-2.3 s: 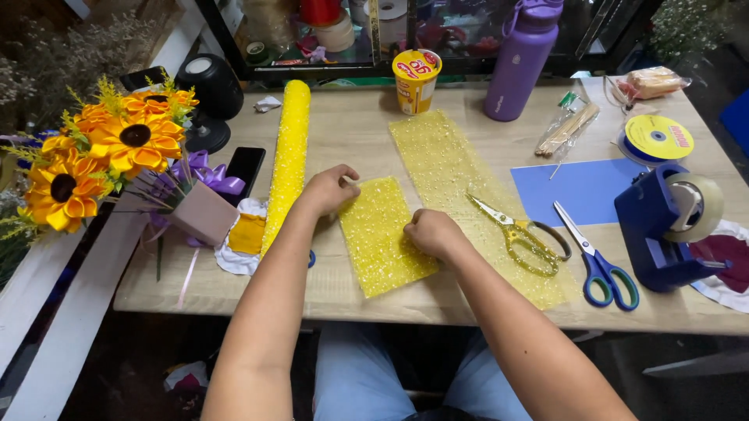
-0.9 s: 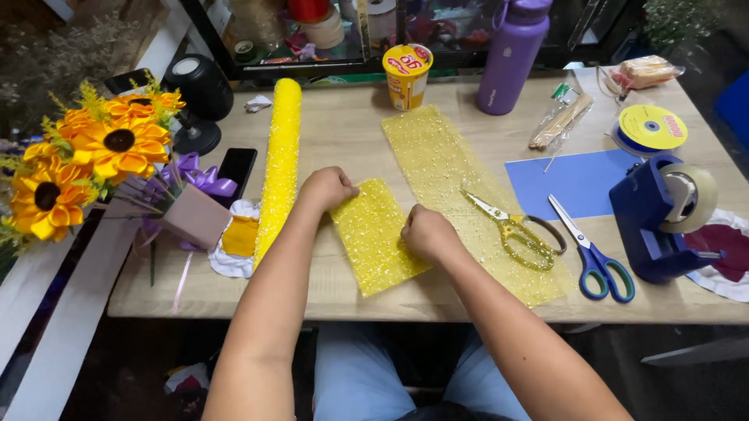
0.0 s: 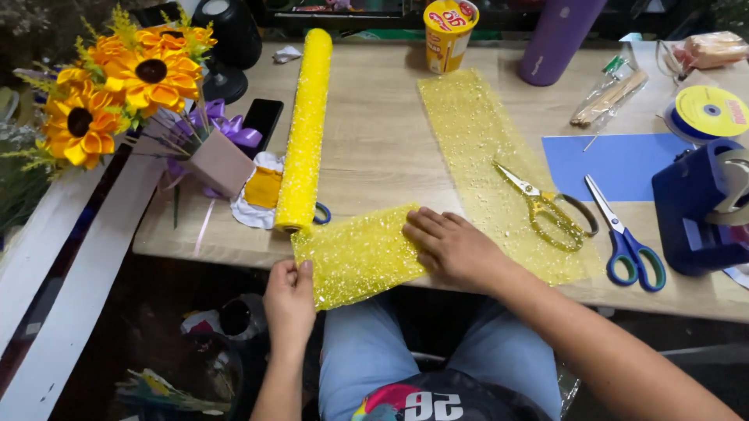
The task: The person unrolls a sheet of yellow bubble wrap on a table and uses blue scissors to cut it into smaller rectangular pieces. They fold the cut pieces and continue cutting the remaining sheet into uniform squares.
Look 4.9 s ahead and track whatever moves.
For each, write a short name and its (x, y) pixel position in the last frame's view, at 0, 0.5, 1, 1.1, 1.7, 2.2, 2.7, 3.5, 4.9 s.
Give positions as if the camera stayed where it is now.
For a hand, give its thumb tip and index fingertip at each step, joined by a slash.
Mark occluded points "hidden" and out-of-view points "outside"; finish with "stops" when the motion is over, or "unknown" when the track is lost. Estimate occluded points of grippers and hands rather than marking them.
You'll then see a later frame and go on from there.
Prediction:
yellow bubble wrap sheet: (365, 255) (390, 233) (384, 233) (383, 234) stops
blue-handled scissors: (624, 241) (624, 241) (624, 241) (624, 241) (614, 221) (626, 240) (486, 356) (451, 307) (451, 292)
left hand: (305, 264)/(302, 270) (337, 227)/(331, 230) (358, 245)/(334, 220) (404, 242)/(400, 212) (411, 240)/(406, 206) (429, 233)/(423, 202) stops
right hand: (420, 257)/(404, 225) (418, 252)/(419, 213) (415, 259)/(419, 216) (414, 259)/(418, 215) (603, 219)/(614, 205) (631, 264)/(648, 275) (514, 385)/(469, 373) (465, 331)/(434, 328) (460, 310)/(439, 321)

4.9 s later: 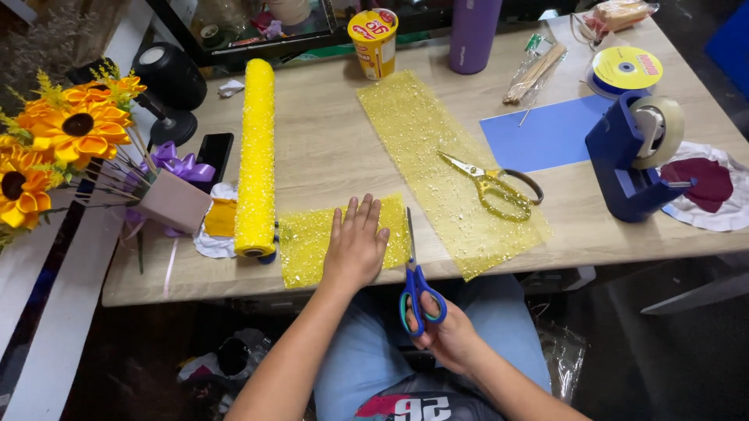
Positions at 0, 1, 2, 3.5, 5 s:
yellow bubble wrap sheet: (344, 241) (345, 239) (361, 248) (387, 271) (380, 245)
blue-handled scissors: (414, 277) (486, 225) (575, 203) stops
left hand: (387, 229)/(377, 201) (387, 226)/(378, 202) (336, 236)/(335, 229) (331, 255)/(345, 254) (363, 249)/(367, 240)
right hand: (424, 293)/(409, 308) (489, 242)/(486, 232) (395, 295)/(391, 287) (417, 234)/(412, 233) (421, 222)/(404, 212)

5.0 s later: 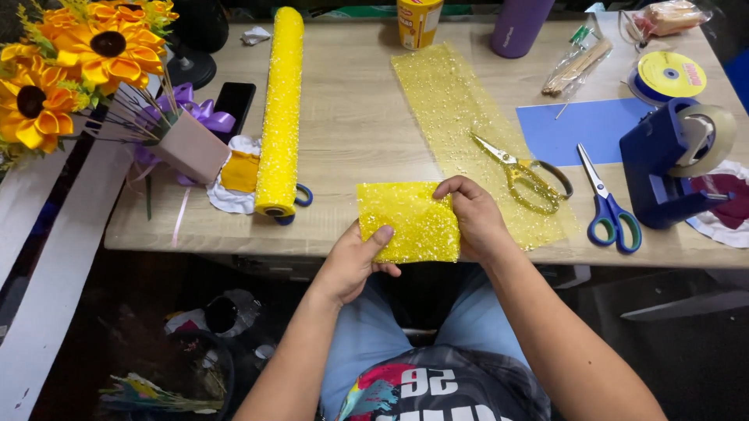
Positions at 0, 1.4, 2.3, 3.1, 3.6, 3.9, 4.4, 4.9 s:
yellow bubble wrap sheet: (407, 222) (400, 216) (405, 232) (400, 217) (378, 206) (366, 192) (373, 184) (388, 190)
blue-handled scissors: (606, 205) (606, 205) (606, 205) (606, 205) (606, 205) (595, 213) (444, 298) (446, 269)
left hand: (393, 224)/(394, 216) (388, 220)/(387, 217) (386, 230)/(385, 218) (381, 211)/(379, 212) (360, 208)/(370, 196) (351, 200)/(362, 189) (357, 192)/(371, 183) (368, 199)/(380, 183)
right hand: (451, 204)/(436, 192) (430, 210)/(435, 211) (417, 222)/(426, 225) (436, 247)/(444, 221) (601, 228)/(622, 240) (593, 256)/(580, 254) (480, 340)/(429, 322) (478, 311)/(438, 301)

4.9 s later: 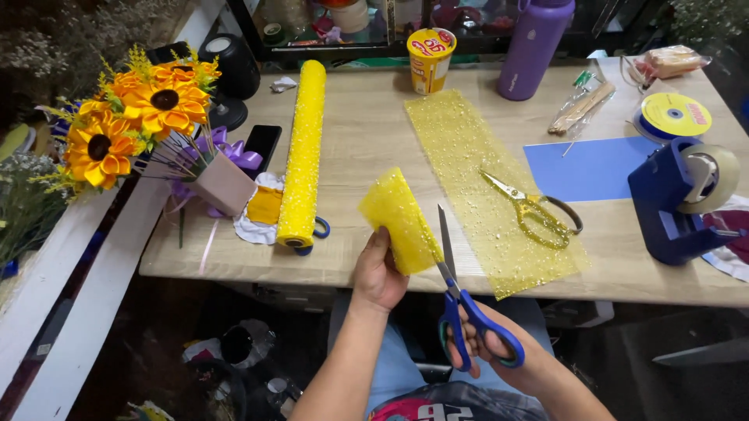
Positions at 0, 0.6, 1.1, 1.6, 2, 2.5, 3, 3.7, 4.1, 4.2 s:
yellow bubble wrap sheet: (401, 221) (408, 220) (406, 219) (420, 233) (423, 239) (434, 244) (432, 251) (383, 195) (414, 171) (414, 171)
blue-handled scissors: (456, 297) (461, 300) (459, 304) (464, 298) (461, 298) (464, 288) (470, 273) (588, 247) (609, 227) (608, 229)
left hand: (383, 229)/(394, 215) (384, 227)/(400, 211) (383, 226)/(398, 208) (399, 232)/(409, 219) (401, 237)/(409, 220) (410, 243)/(418, 225) (411, 242)/(419, 230) (354, 181)/(345, 165) (452, 199)/(467, 180) (469, 203)/(483, 191)
right hand: (487, 337)/(449, 329) (494, 341)/(453, 331) (482, 347)/(460, 343) (490, 340)/(450, 324) (475, 339)/(461, 335) (476, 326)/(459, 321) (482, 315)/(470, 310) (579, 286)/(582, 283) (616, 249)/(631, 251) (619, 252)/(640, 252)

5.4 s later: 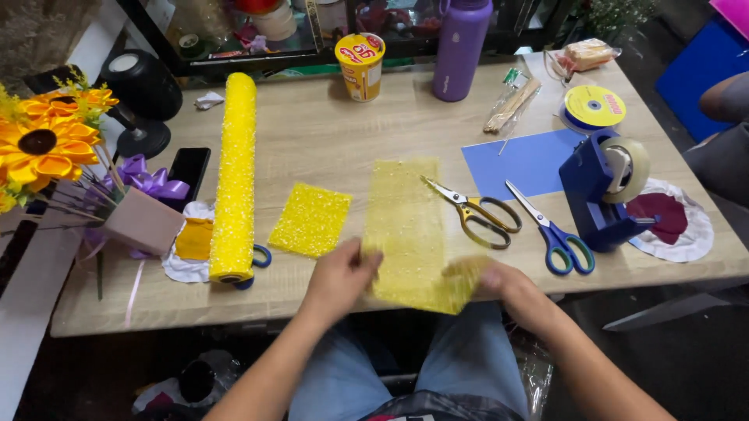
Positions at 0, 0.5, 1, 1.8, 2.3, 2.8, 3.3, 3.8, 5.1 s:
yellow bubble wrap sheet: (410, 240) (402, 217) (401, 217) (401, 220) (410, 241) (407, 280) (393, 275) (375, 276) (369, 278)
left hand: (381, 258)/(369, 262) (373, 195)/(361, 180) (381, 163)/(378, 162) (380, 175)/(376, 170) (373, 192)/(380, 171) (371, 238)/(376, 231) (366, 227)/(360, 233) (317, 263)/(310, 270) (315, 280)/(302, 279)
right hand: (479, 273)/(456, 270) (438, 218)/(438, 218) (434, 217)/(434, 218) (430, 223)/(437, 213) (445, 195)/(444, 173) (420, 217)/(417, 204) (436, 248)/(426, 216) (434, 243)/(449, 212) (394, 266)/(410, 228)

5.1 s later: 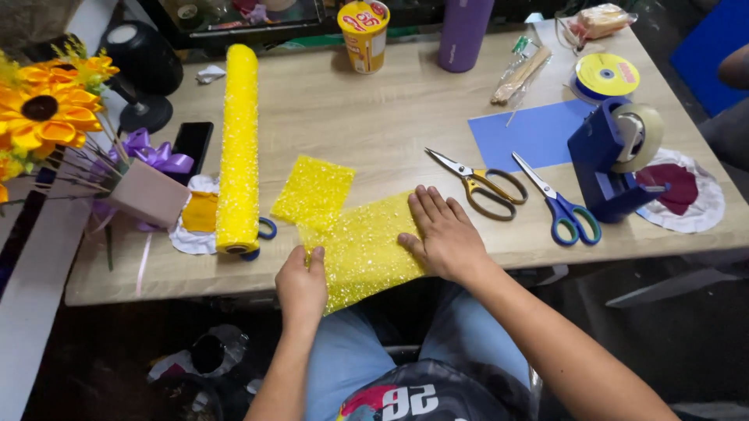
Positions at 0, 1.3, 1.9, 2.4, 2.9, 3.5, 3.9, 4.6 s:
yellow bubble wrap sheet: (372, 249) (370, 227) (359, 231) stops
blue-handled scissors: (558, 205) (477, 326) (445, 309) (436, 289) (436, 293) (436, 287) (436, 294) (430, 277)
left hand: (319, 252)/(306, 252) (326, 207)/(296, 180) (400, 217)/(391, 191) stops
right hand: (397, 237)/(413, 200) (502, 354)/(464, 336) (470, 330)/(429, 316) (453, 316)/(419, 295) (447, 316)/(421, 300) (456, 305)/(421, 297) (456, 316)/(420, 306) (448, 297)/(413, 284)

